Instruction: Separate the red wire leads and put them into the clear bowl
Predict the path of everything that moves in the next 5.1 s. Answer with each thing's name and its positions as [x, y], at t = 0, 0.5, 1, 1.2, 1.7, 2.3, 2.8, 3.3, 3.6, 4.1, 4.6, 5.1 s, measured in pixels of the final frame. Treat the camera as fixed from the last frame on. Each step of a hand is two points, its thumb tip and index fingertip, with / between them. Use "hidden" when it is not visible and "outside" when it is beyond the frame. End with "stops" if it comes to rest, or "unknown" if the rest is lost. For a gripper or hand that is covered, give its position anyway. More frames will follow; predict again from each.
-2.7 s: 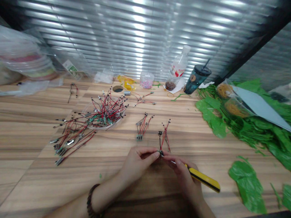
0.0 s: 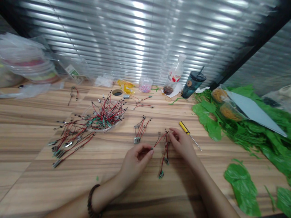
red wire lead with small board: [159, 139] [159, 141] [160, 142] [160, 140] [157, 144] [155, 147] [158, 141] [158, 144] [157, 145] [159, 141] [159, 142] [170, 135]
joined pair of red wire leads: [165, 153] [166, 154] [165, 153] [164, 156] [167, 157] [166, 155] [164, 154] [163, 151] [164, 152] [170, 147] stops
left hand: [154, 152]/[153, 150] [153, 152]/[152, 151] [153, 154]/[152, 153] [158, 142]/[159, 140] [166, 134]/[165, 134] [164, 128]/[165, 127] [163, 128]/[164, 125] [158, 125]/[160, 121] [160, 127]/[159, 123] [162, 129]/[159, 123] [168, 136]/[165, 129] [174, 134]/[174, 135]
right hand: [169, 135]/[166, 131] [170, 137]/[167, 135] [171, 134]/[169, 132] [169, 137]/[167, 134] [172, 137]/[170, 137] [171, 139]/[167, 139] [173, 136]/[170, 134] [171, 136]/[170, 133] [167, 139]/[169, 134] [173, 137]/[173, 134] [174, 137]/[174, 135] [176, 136]/[178, 134]

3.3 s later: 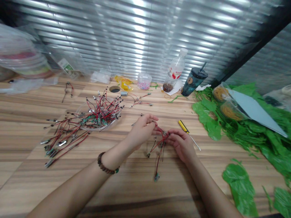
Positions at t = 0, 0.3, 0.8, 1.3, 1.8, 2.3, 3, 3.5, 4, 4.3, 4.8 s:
red wire lead with small board: [156, 144] [155, 144] [157, 141] [157, 141] [168, 135] [171, 136] [150, 115] [96, 98] [85, 102] [90, 109] hidden
joined pair of red wire leads: [160, 154] [162, 154] [168, 149] [166, 150] [168, 150] [169, 152] [168, 152] [168, 147] [167, 144] [166, 141] [160, 137]
left hand: [156, 124]/[158, 120] [158, 126]/[157, 122] [160, 128]/[157, 122] [166, 136]/[163, 128] [172, 134]/[173, 135] [170, 138]/[172, 137] [155, 113]/[156, 116] [97, 92]/[97, 95] [82, 91]/[88, 98] [88, 99]/[89, 101] [102, 109]/[99, 112]
right hand: [169, 136]/[169, 133] [165, 139]/[167, 133] [171, 136]/[172, 134] [172, 137]/[173, 135] [175, 135]/[177, 134] [176, 134]/[176, 132] [170, 136]/[172, 127] [159, 152]/[159, 148] [160, 155]/[164, 161] [162, 152]/[165, 157] [167, 147]/[163, 147]

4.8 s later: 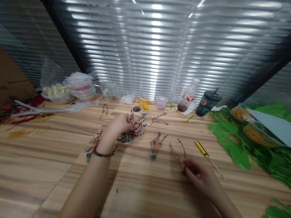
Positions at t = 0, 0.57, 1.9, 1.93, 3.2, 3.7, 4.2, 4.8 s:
joined pair of red wire leads: [180, 156] [180, 156] [164, 126] [162, 123] [142, 157] stops
red wire lead with green board: [156, 146] [156, 146] [156, 146] [156, 146] [160, 146] [168, 167] [172, 170] [173, 171]
left hand: [131, 126]/[128, 128] [136, 125]/[125, 128] [128, 130]/[126, 130] [128, 130]/[126, 130] [129, 123]/[125, 121] [166, 151]/[158, 156] [170, 157]/[166, 158] [168, 157]/[165, 147]
right hand: [186, 168]/[182, 168] [184, 164]/[187, 165] [164, 141]/[166, 142] [160, 137]/[163, 138] [157, 162]/[155, 159] [174, 193]/[169, 189] [181, 199]/[175, 193] [208, 166]/[208, 157]

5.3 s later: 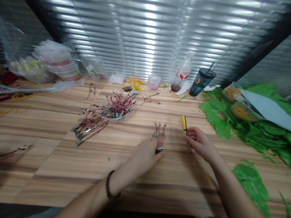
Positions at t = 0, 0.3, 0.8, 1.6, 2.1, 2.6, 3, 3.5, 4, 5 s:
yellow-handled screwdriver: [186, 129] [184, 136] [173, 153] [188, 146] [191, 152] [184, 153] [185, 154] [185, 154] [188, 153] [198, 144]
red wire lead with green board: [160, 137] [153, 125] [149, 124] [157, 126] [154, 126] [153, 126] [153, 126] [153, 124] stops
left hand: [161, 151]/[157, 149] [158, 140]/[150, 138] [153, 138]/[149, 138] [155, 140]/[155, 141] [156, 142]/[153, 142] [155, 142]/[153, 142] [157, 143]/[155, 143] [157, 144]/[154, 145] [155, 149]/[158, 149] [154, 141]/[151, 151]
right hand: [185, 136]/[185, 134] [171, 135]/[174, 133] [162, 145]/[162, 145] [176, 141]/[165, 139] [177, 143]/[165, 138] [172, 146]/[160, 142] unknown

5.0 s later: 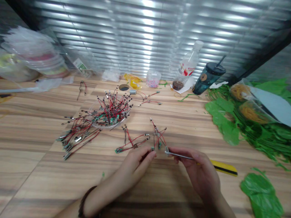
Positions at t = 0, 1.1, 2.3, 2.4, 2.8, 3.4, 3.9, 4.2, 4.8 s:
yellow-handled screwdriver: [212, 164] [203, 143] [194, 132] stops
red wire lead with green board: [163, 139] [162, 139] [163, 145] [163, 145] [167, 140] [167, 141] [172, 131] [180, 133] [179, 133]
red wire lead with small board: [154, 140] [156, 141] [156, 152] [155, 153] [154, 152] [152, 147] [150, 148] [147, 143] [49, 60]
left hand: [156, 154]/[152, 164] [157, 157]/[154, 164] [158, 153]/[154, 154] [158, 153]/[155, 154] [156, 151]/[151, 152] [154, 149]/[151, 152] [149, 142]/[151, 143] [149, 154]/[148, 142] [70, 86]/[58, 59]
right hand: [190, 153]/[176, 151] [197, 139]/[198, 139] [165, 159]/[162, 160] [166, 159]/[163, 160] [168, 158]/[166, 159] [173, 158]/[168, 154] [185, 141]/[184, 130] [181, 141]/[181, 134] [181, 141]/[178, 136]

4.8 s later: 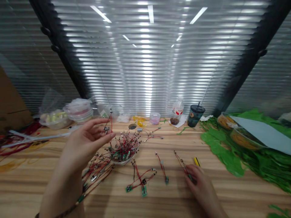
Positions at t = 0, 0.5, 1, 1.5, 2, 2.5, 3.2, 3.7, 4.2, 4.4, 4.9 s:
red wire lead with green board: [183, 165] [177, 163] stops
red wire lead with small board: [110, 123] [115, 127] [135, 130] [140, 128] [147, 126] [142, 130] [117, 133] [120, 140] [124, 140] hidden hidden
red wire lead with small board: hidden hidden [146, 135] [159, 126] [159, 127] [154, 130] [152, 133] [153, 134] [153, 131] [152, 131] [150, 130]
left hand: [117, 134]/[111, 121] [128, 131]/[124, 131] [141, 128]/[138, 129] [139, 127]/[135, 125] [145, 128]/[147, 129] [141, 127]/[139, 129] [120, 129]/[117, 130] [120, 134]/[118, 135] [127, 132]/[123, 135] [145, 136]/[145, 134] [145, 138]/[144, 138]
right hand: [187, 174]/[184, 169] [164, 152]/[163, 147] [148, 136]/[150, 135] [167, 123]/[168, 123] [165, 124]/[165, 122] [162, 125]/[161, 125] [158, 135]/[157, 131] [162, 136]/[160, 136] [158, 132]/[160, 130] [160, 130]/[162, 127] [160, 130]/[160, 126]

